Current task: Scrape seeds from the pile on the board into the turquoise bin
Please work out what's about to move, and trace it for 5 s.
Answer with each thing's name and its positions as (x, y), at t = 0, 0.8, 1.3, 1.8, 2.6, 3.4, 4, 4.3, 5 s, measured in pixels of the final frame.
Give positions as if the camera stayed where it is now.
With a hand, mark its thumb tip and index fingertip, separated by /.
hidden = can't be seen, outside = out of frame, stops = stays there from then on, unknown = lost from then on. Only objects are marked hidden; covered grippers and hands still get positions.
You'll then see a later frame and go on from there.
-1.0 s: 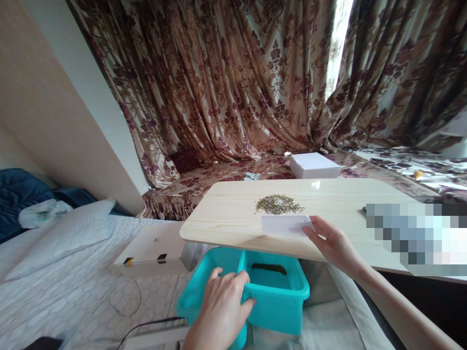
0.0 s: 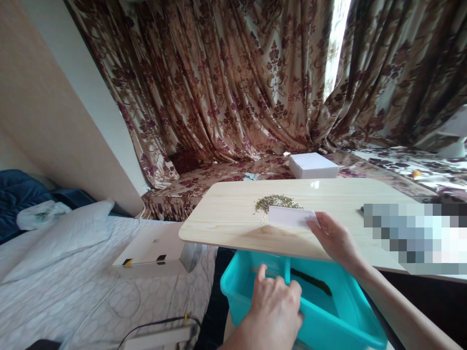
turquoise two-compartment bin: (299, 298) (299, 299) (299, 299) (294, 297) (292, 297) (260, 292) stops
white plastic scraper card: (291, 233) (289, 225) (281, 230) (278, 224) (273, 216) (310, 207) (308, 210) (308, 210) (321, 216)
left hand: (298, 306)/(293, 301) (298, 305)/(294, 298) (298, 304)/(295, 298) (297, 303)/(292, 296) (294, 301)/(290, 294) (269, 308)/(265, 299) stops

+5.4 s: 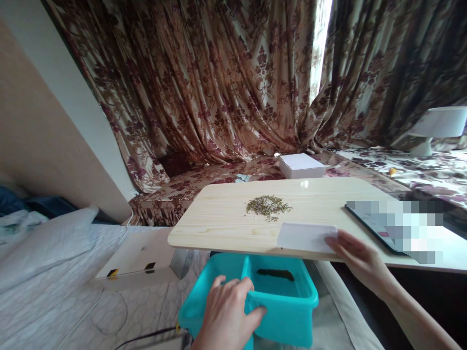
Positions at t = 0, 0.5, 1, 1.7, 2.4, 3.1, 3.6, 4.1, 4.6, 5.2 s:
turquoise two-compartment bin: (249, 296) (248, 295) (248, 295) (248, 296) (248, 296) (247, 296) (248, 296) (251, 296) (276, 301) (275, 299)
white plastic scraper card: (308, 237) (290, 212) (287, 211) (289, 218) (289, 217) (289, 223) (293, 227) (296, 226) (306, 215) (297, 216)
left hand: (257, 306)/(255, 298) (257, 306)/(255, 297) (258, 306)/(255, 297) (257, 306)/(254, 300) (257, 305)/(253, 299) (256, 304)/(253, 299) (256, 303)/(252, 297) (261, 305)/(257, 297) (284, 323)/(275, 309) (287, 317)/(278, 306)
right hand: (327, 240)/(323, 237) (307, 215)/(301, 210) (303, 212)/(298, 207) (306, 218)/(302, 214) (305, 218)/(300, 215) (306, 224)/(304, 227) (309, 232)/(304, 228) (313, 231)/(308, 229) (323, 221)/(318, 215) (314, 216)/(308, 212)

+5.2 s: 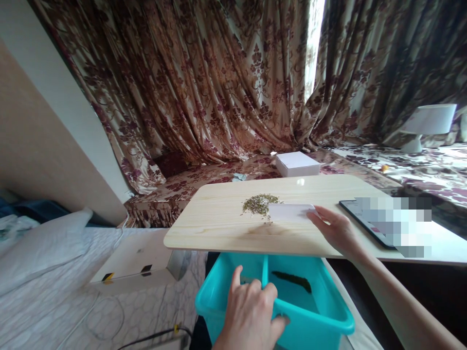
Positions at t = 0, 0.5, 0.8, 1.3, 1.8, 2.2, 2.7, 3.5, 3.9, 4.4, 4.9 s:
turquoise two-compartment bin: (271, 297) (272, 298) (271, 298) (270, 299) (270, 299) (270, 299) (269, 298) (255, 296) (247, 295) (235, 294) (237, 295)
white plastic scraper card: (292, 214) (292, 214) (294, 215) (297, 216) (299, 225) (304, 229) (290, 219) (285, 223) (283, 218) (264, 221) (295, 237)
left hand: (283, 315)/(274, 305) (283, 308)/(275, 302) (281, 306)/(274, 301) (280, 307)/(273, 301) (280, 307)/(274, 299) (281, 306)/(274, 300) (279, 307)/(273, 300) (266, 303)/(261, 296) (257, 300)/(252, 294) (248, 297)/(242, 292) (248, 297)/(244, 292)
right hand: (309, 214)/(303, 210) (308, 214)/(303, 210) (311, 215)/(305, 212) (316, 218)/(310, 216) (317, 229)/(312, 225) (323, 234)/(317, 229) (305, 222)/(300, 217) (301, 224)/(296, 222) (299, 221)/(294, 216) (277, 221)/(272, 218) (315, 241)/(309, 237)

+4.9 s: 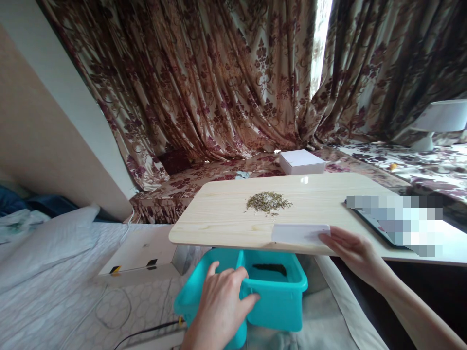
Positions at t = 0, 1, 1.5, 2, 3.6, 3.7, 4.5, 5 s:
turquoise two-compartment bin: (242, 289) (291, 283) (291, 287) (291, 291) (292, 295) stops
white plastic scraper card: (301, 234) (312, 209) (308, 207) (303, 207) (300, 213) (300, 213) (300, 213) (304, 209)
left hand: (253, 291)/(248, 287) (306, 300)/(298, 289) unknown
right hand: (321, 238)/(315, 235) (331, 210)/(325, 209) (324, 207)/(322, 206) (317, 201)/(319, 201) (349, 250)/(345, 237) (325, 227)/(326, 212) (305, 216)/(306, 203) (309, 209)/(308, 193)

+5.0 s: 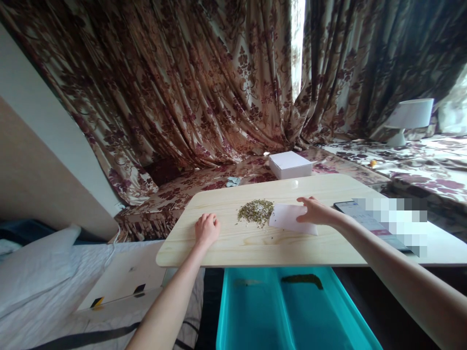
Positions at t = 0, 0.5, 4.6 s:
white plastic scraper card: (293, 219) (301, 209) (304, 268)
left hand: (219, 218)/(216, 213) (284, 243)/(259, 212) unknown
right hand: (298, 218)/(297, 200) (309, 199)/(308, 192) (312, 243)/(306, 244)

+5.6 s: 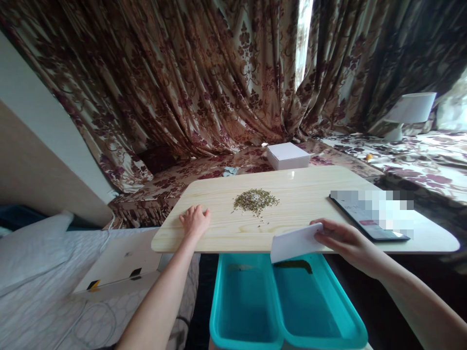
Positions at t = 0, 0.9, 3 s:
white plastic scraper card: (297, 243) (271, 220) (302, 203)
right hand: (316, 237)/(309, 231) (284, 219)/(282, 213) (315, 197)/(309, 194)

